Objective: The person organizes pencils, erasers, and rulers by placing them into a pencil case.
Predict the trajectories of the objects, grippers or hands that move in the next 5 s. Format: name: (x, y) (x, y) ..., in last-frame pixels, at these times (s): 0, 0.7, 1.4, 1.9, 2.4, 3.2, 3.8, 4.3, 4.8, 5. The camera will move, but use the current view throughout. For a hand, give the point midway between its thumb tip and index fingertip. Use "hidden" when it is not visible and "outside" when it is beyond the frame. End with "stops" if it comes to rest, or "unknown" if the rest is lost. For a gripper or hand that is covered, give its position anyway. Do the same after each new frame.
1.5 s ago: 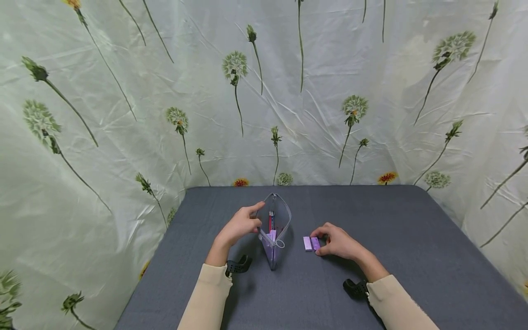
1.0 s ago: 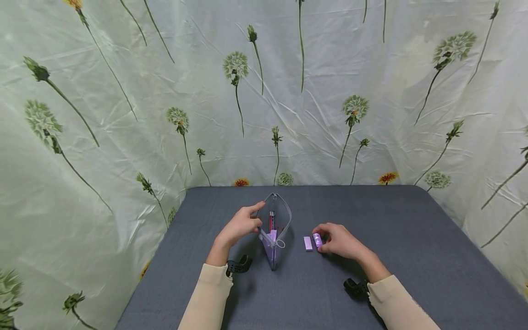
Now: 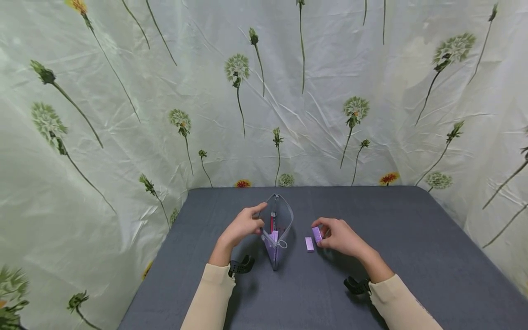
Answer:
purple eraser: (317, 235) (308, 226) (296, 214) (286, 211) (280, 211) (276, 212) (273, 225) stops
right hand: (314, 237) (303, 229) (292, 217) (281, 213) (276, 213) (272, 214) (270, 211) (279, 208) (300, 209) (308, 212)

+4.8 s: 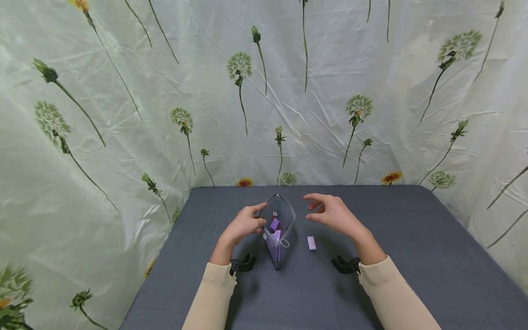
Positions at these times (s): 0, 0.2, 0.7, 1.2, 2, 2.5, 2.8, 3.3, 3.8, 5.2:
pale lilac eraser: (311, 243) (311, 243) (311, 243) (311, 243) (311, 243) (312, 241) (312, 242) (313, 240) (314, 238) (317, 224)
right hand: (302, 209) (310, 211) (314, 227) (312, 233) (308, 243) (308, 245) (308, 245) (309, 244) (311, 241) (313, 227)

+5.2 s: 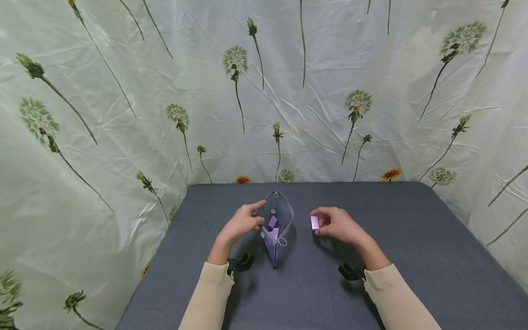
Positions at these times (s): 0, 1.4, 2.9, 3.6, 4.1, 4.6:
pale lilac eraser: (315, 223) (300, 210) (278, 210) (272, 215) (268, 225) (268, 225)
right hand: (312, 225) (295, 212) (274, 213) (268, 217) (266, 214) (276, 209)

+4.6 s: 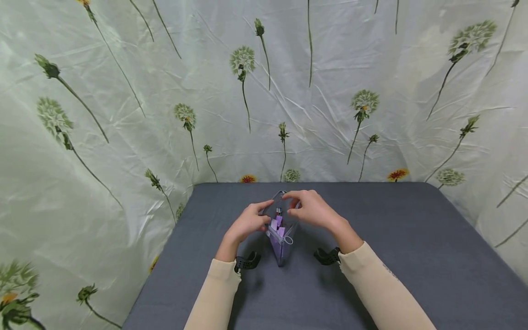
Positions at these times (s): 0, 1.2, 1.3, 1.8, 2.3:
translucent mesh pencil case: (281, 228) (299, 237) (301, 238) (306, 241) (306, 241)
left hand: (270, 210) (291, 214) (295, 215) (314, 223) (312, 243)
right hand: (282, 207) (328, 221) (330, 223) (341, 230) (344, 241)

